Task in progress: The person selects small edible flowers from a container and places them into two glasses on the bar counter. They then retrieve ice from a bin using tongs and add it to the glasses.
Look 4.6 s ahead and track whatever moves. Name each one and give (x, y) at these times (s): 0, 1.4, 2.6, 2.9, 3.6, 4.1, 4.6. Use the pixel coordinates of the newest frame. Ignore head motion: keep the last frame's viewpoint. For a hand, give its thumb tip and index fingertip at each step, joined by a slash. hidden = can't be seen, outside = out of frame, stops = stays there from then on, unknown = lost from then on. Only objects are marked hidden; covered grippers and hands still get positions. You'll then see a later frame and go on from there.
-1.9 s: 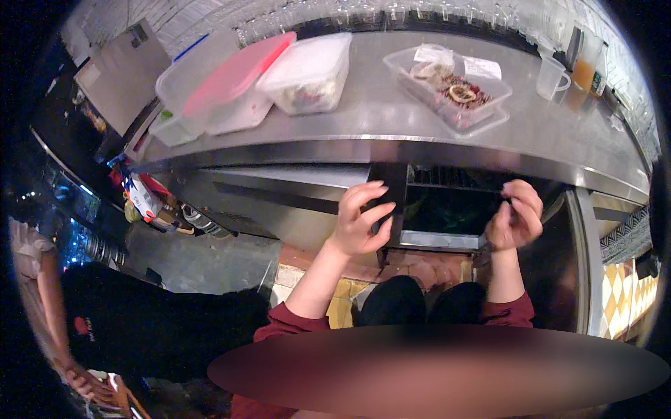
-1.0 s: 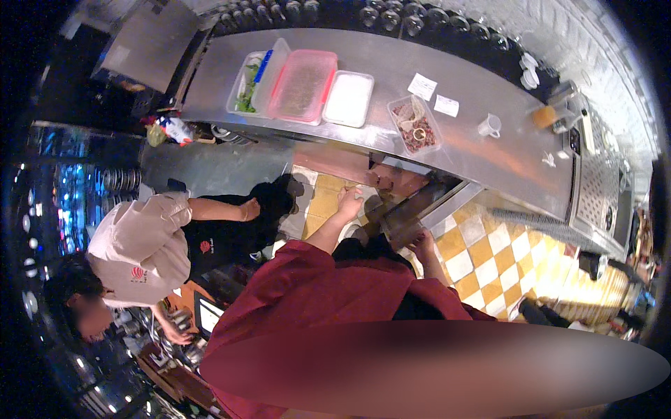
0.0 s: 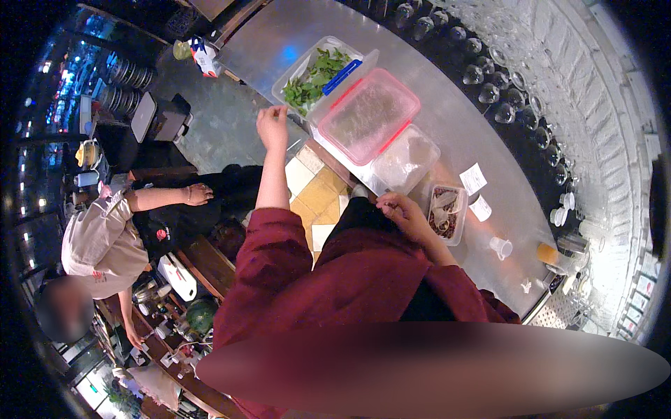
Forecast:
clear plastic lid: (405, 159) (404, 157) (428, 167) (452, 152) (454, 156) (456, 149) (456, 149)
white paper towel: (404, 160) (404, 160) (404, 160) (404, 160) (411, 146) (429, 131) (421, 130)
left hand: (286, 109)/(282, 111) (389, 177)/(375, 163) (402, 176)/(377, 158) (386, 199)/(374, 170) (400, 171)/(408, 164) (441, 118)/(447, 116) (375, 130)/(379, 123)
right hand: (384, 210)/(381, 205) (394, 198)/(395, 192) (419, 175)/(423, 170) (479, 162)/(481, 164) (480, 186)/(485, 184) (457, 154)/(461, 149) (429, 160)/(431, 155)

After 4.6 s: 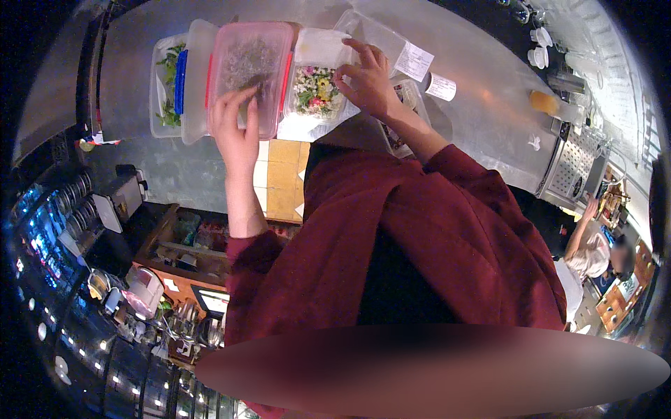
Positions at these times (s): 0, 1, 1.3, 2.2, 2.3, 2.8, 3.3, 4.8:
small yellow edible flower: (328, 86) (328, 86) (328, 86) (328, 86) (328, 86) (325, 87) (330, 79) (323, 259)
left hand: (254, 101)/(254, 90) (263, 139)/(261, 129) (264, 138)/(262, 130) (271, 139)/(267, 133) (272, 138)/(267, 132) (270, 141)/(266, 135) (298, 111)/(297, 104) (322, 275)/(326, 270)
right hand: (344, 77)/(343, 71) (330, 83)/(328, 74) (327, 82)/(326, 74) (335, 80)/(333, 74) (333, 83)/(331, 75) (331, 86)/(330, 80) (339, 78)/(337, 75) (336, 263)/(332, 259)

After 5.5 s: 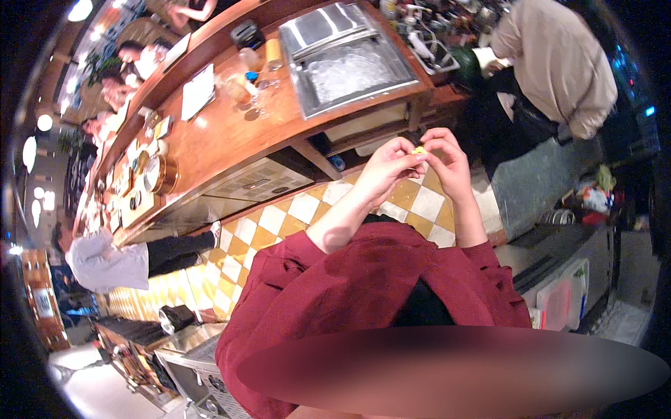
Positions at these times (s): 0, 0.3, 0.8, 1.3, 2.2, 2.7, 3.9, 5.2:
small yellow edible flower: (419, 152) (306, 126) (240, 90) (241, 63) (407, 26) (429, 27) (233, 67) (218, 76)
left hand: (419, 155)/(414, 155) (309, 130)/(305, 127) (244, 96)/(241, 94) (247, 73)/(244, 71) (399, 40)/(393, 35) (420, 40)/(414, 37) (239, 80)/(233, 79) (222, 90)/(221, 88)
right hand: (423, 158)/(425, 154) (319, 128)/(320, 124) (253, 90)/(254, 87) (251, 64)/(251, 62) (409, 37)/(412, 36) (430, 36)/(432, 37) (260, 46)/(260, 43) (225, 79)/(223, 76)

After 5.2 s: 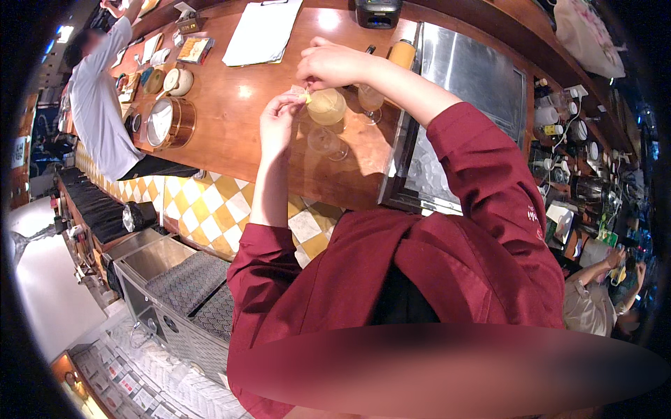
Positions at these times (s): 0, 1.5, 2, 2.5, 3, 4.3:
left hand: (299, 104)/(300, 100) (303, 95)/(295, 94) (303, 95)/(295, 93) (286, 92)/(291, 92) (269, 112)/(278, 108) (437, 366)/(446, 360)
right hand: (313, 90)/(312, 83) (312, 83)/(311, 78) (313, 89)/(308, 83) (325, 72)/(315, 67) (432, 101)/(434, 95) (406, 394)/(408, 397)

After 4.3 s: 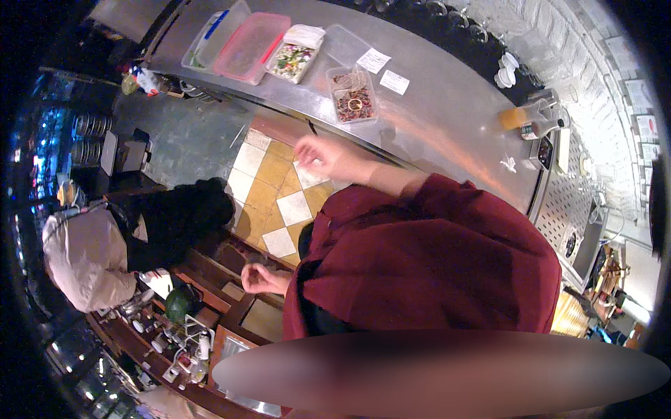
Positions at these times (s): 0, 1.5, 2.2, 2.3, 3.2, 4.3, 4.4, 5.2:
white paper towel: (305, 37) (305, 37) (305, 37) (305, 37) (305, 37) (305, 37) (305, 37) (324, 31)
left hand: (257, 265)/(246, 271) (222, 138)/(214, 135) (223, 140)/(217, 136) (227, 136)/(223, 132) (279, 72)/(282, 59) (263, 93)/(264, 85) (264, 93)/(265, 84) (273, 151)/(270, 145)
right hand: (304, 166)/(301, 154) (296, 53)/(296, 50) (300, 53)/(300, 50) (303, 53)/(302, 49) (308, 58)/(306, 52) (315, 63)/(312, 57) (315, 63)/(312, 57) (334, 23)/(337, 25)

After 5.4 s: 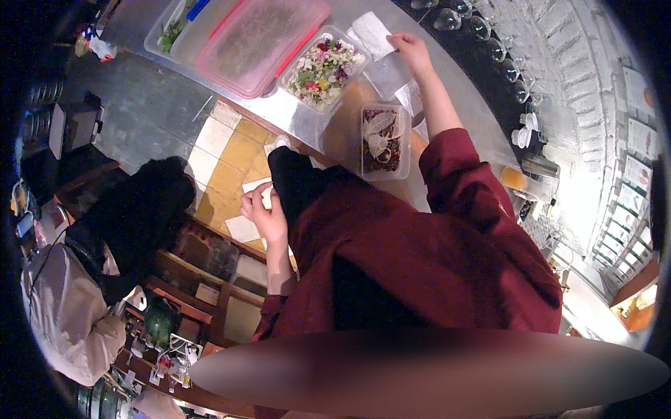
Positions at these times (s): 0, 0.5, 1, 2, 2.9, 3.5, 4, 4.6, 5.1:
white paper towel: (372, 36) (382, 47) (384, 42) stops
left hand: (274, 193)/(269, 185) (279, 193)/(275, 186) (276, 197)/(271, 190) (274, 199)/(268, 193) (327, 70)/(325, 63) (309, 81)/(311, 74) (314, 81)/(315, 75) (307, 81)/(308, 74) (313, 87)/(320, 78)
right hand: (388, 36)/(388, 40) (394, 52)/(400, 49) (329, 41)/(330, 38) (327, 63)/(328, 57) (349, 73)/(347, 64) (348, 55)/(344, 48) (334, 64)/(331, 59) (352, 72)/(349, 65) (349, 61)/(337, 60)

